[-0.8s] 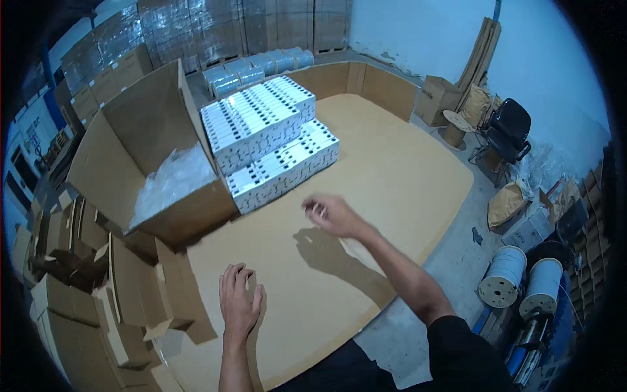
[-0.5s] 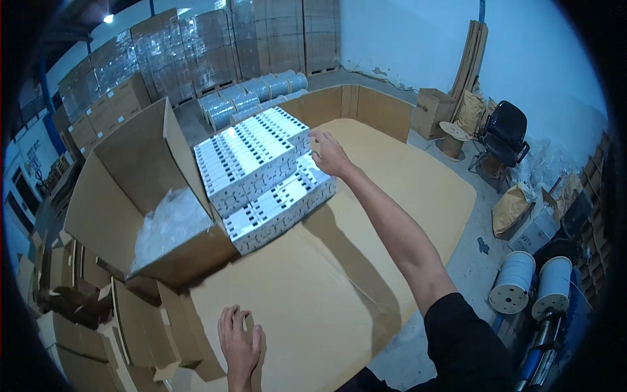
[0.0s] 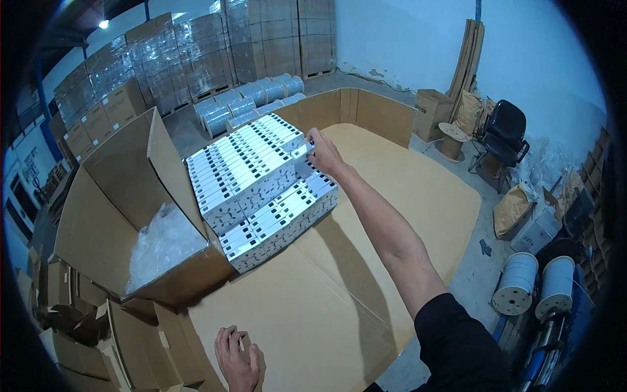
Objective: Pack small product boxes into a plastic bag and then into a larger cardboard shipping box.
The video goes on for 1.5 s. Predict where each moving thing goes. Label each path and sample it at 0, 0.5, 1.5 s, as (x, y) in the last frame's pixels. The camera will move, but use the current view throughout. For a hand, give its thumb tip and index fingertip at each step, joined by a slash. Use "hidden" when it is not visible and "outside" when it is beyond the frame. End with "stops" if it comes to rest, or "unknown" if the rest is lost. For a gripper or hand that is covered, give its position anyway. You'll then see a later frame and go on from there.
small white product box: (304, 153) (327, 170) (232, 311)
left hand: (254, 345)/(245, 334) (251, 346)/(242, 334) (223, 324)/(204, 310)
right hand: (313, 155)/(307, 139) (335, 175)/(332, 163) (252, 313)/(247, 293)

